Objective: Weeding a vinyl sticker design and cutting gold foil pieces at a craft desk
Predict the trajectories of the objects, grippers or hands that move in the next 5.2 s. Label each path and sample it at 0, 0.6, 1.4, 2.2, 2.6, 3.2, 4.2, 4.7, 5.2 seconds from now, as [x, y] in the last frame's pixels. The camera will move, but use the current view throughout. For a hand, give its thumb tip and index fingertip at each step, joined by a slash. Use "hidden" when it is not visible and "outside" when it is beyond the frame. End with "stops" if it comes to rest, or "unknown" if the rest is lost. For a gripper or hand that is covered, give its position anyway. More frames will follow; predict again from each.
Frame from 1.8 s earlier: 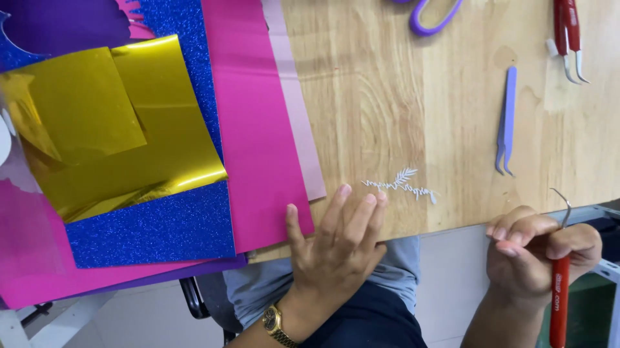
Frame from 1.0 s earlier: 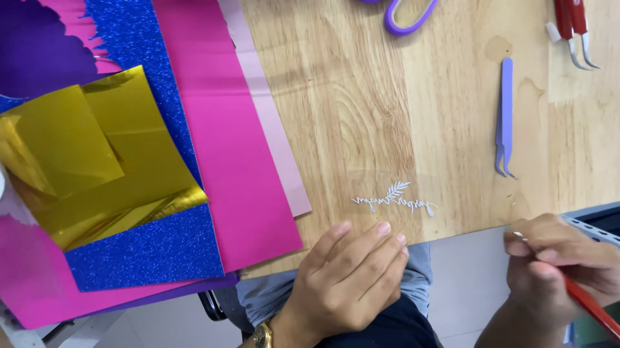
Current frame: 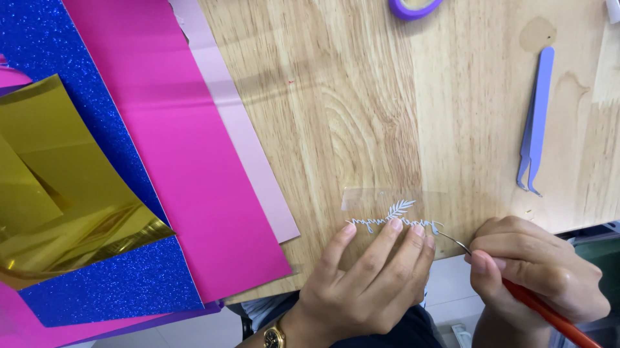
red-handled weeding hook: [538, 307] [522, 311] [549, 305] [546, 307] [548, 315] [557, 297] [551, 312] [553, 302] [549, 308]
right hand: [476, 253]/[500, 269] [469, 253]/[498, 277] [473, 242]/[520, 273] [473, 246]/[506, 267] [470, 248]/[524, 280] [484, 244]/[527, 271] [471, 246]/[527, 278] [476, 244]/[523, 272] [472, 246]/[526, 276]

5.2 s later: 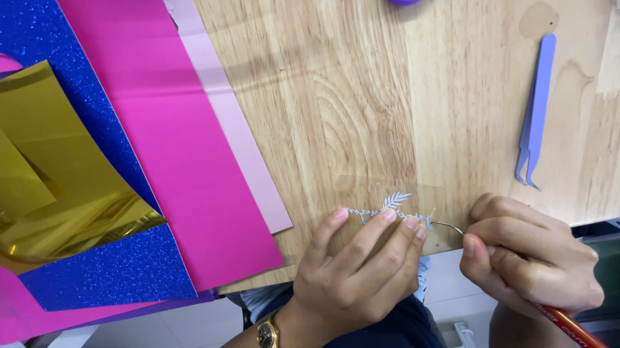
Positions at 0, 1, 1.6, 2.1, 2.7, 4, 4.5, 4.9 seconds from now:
clear film with gold lettering and leaf decal: [390, 208] [391, 208] [390, 207] [386, 213] outside outside [361, 197] [367, 191]
red-handled weeding hook: [538, 304] [537, 300] [535, 301] [585, 292] outside outside [542, 296] [468, 268]
left hand: [417, 246]/[424, 232] [416, 247]/[423, 234] [419, 244]/[423, 233] [414, 246]/[417, 238] outside outside [377, 239]/[382, 237] [371, 234]/[377, 232]
right hand: [462, 239]/[516, 271] [463, 240]/[510, 267] [459, 237]/[518, 270] [544, 265]/[536, 270] outside outside [508, 269]/[539, 266] [463, 260]/[472, 275]

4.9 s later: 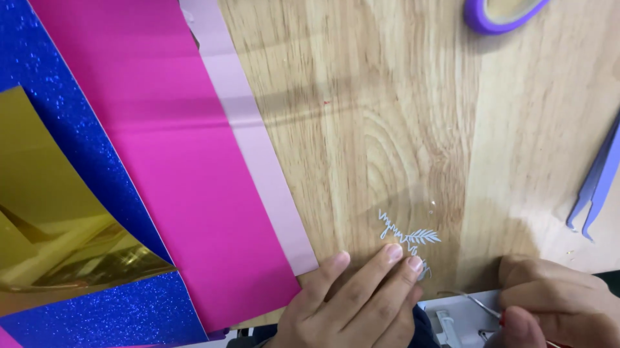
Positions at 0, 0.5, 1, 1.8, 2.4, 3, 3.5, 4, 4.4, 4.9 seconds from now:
red-handled weeding hook: [510, 322] outside outside outside outside outside outside outside outside outside
left hand: [414, 290]/[417, 285] [411, 294]/[421, 284] [412, 292]/[418, 283] [410, 292]/[416, 285] [416, 289]/[422, 278] [421, 282]/[422, 279] [427, 297]/[423, 277] [427, 298]/[422, 275] [428, 300]/[422, 277] [432, 304]/[423, 276]
right hand: [508, 316]/[511, 326] [479, 316]/[481, 320] [477, 316]/[480, 324] [490, 308]/[493, 316] [492, 317]/[505, 325] [477, 310]/[508, 337] [487, 299]/[516, 321] [476, 306]/[506, 334] [480, 303]/[511, 329] [491, 308]/[513, 326]

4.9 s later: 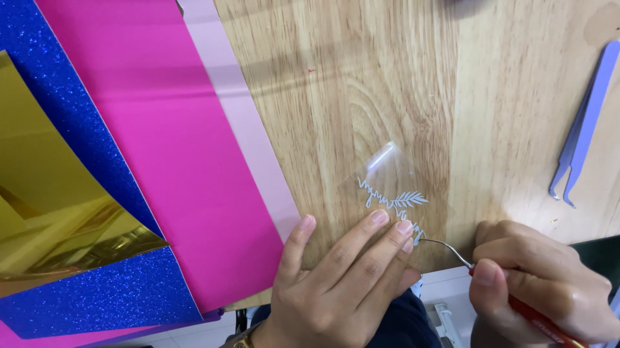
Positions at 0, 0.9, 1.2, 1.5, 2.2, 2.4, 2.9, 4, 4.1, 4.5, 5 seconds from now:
clear film with gold lettering and leaf decal: [391, 203] [392, 203] [392, 204] [378, 223] [380, 220] [380, 220] [380, 220] [379, 219] [379, 220] [381, 227] [386, 238]
red-handled weeding hook: [523, 309] [519, 311] [529, 305] [579, 317] [500, 306] [496, 307] [494, 308] [553, 306] [562, 304] [486, 330] outside
left hand: [424, 266]/[414, 242] [420, 260]/[413, 242] [426, 276]/[415, 239] [427, 292]/[419, 245] [416, 263]/[416, 234] [417, 259]/[417, 234] [415, 247]/[416, 234] [412, 251]/[417, 244] [409, 257]/[417, 247] [411, 284]/[422, 252] [409, 295]/[426, 269]
right hand: [481, 269]/[502, 286] [470, 270]/[503, 292] [491, 269]/[506, 287] [548, 298]/[557, 282] [466, 270]/[483, 286] [464, 273]/[481, 282] [459, 270]/[477, 275] [528, 285]/[486, 272] [527, 284]/[496, 282] [432, 254]/[466, 286] [500, 281]/[547, 329]

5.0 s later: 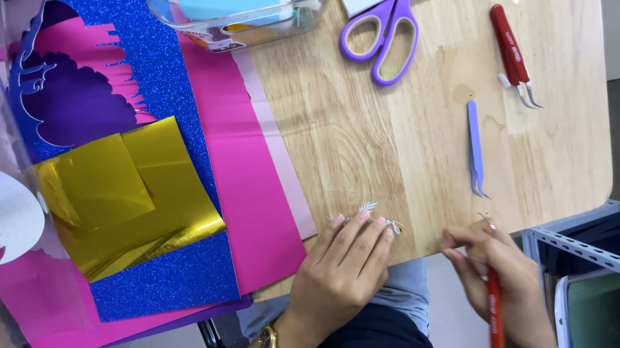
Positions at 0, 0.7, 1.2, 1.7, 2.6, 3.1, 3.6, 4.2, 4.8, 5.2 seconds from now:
clear film with gold lettering and leaf decal: [363, 215] [364, 217] [364, 215] [364, 218] [391, 316] outside outside [411, 339] outside outside
red-handled weeding hook: [494, 290] [434, 275] [456, 302] [447, 307] outside outside outside outside outside outside
left hand: [382, 250]/[392, 234] [388, 251]/[392, 233] [391, 252]/[392, 235] [393, 254]/[391, 237] [356, 335]/[344, 331] outside outside outside outside outside
right hand: [448, 248]/[484, 276] [407, 243]/[431, 258] [418, 270]/[452, 291] [416, 271]/[449, 295] [428, 341]/[472, 344] outside outside outside outside outside

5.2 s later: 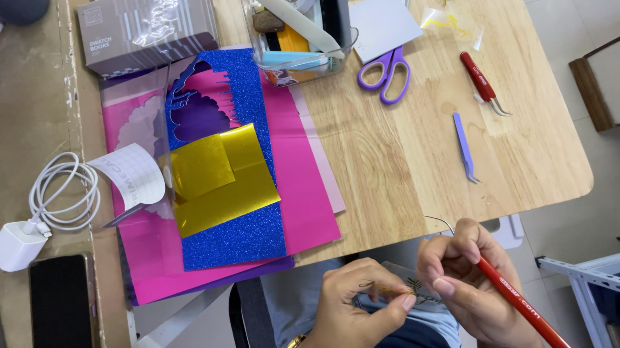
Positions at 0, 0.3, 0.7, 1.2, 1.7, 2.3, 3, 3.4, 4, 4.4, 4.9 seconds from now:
clear film with gold lettering and leaf decal: [405, 289] [404, 285] [392, 284] [383, 273] [381, 282] [378, 282] [382, 274] [335, 266] [371, 277] [377, 275] [368, 268]
red-handled weeding hook: [499, 281] [496, 283] [533, 283] [549, 243] [493, 273] [488, 275] [482, 265] [528, 258] [446, 284] [445, 280] [447, 277]
left hand: [413, 295]/[407, 295] [408, 295]/[403, 294] [396, 286]/[389, 287] [387, 275]/[376, 278] [388, 285]/[381, 294] [387, 287]/[377, 301] [378, 278]/[377, 289] [325, 264]/[331, 282] [371, 281]/[363, 287] [378, 282]/[367, 284] [370, 272]/[364, 277]
right hand: [435, 283]/[473, 263] [433, 283]/[468, 267] [472, 274]/[507, 263] [525, 262]/[539, 270] [430, 269]/[455, 244] [414, 273]/[445, 250] [412, 265]/[439, 250] [472, 265]/[500, 249] [387, 279]/[433, 269] [392, 279]/[435, 270] [397, 280]/[432, 267]

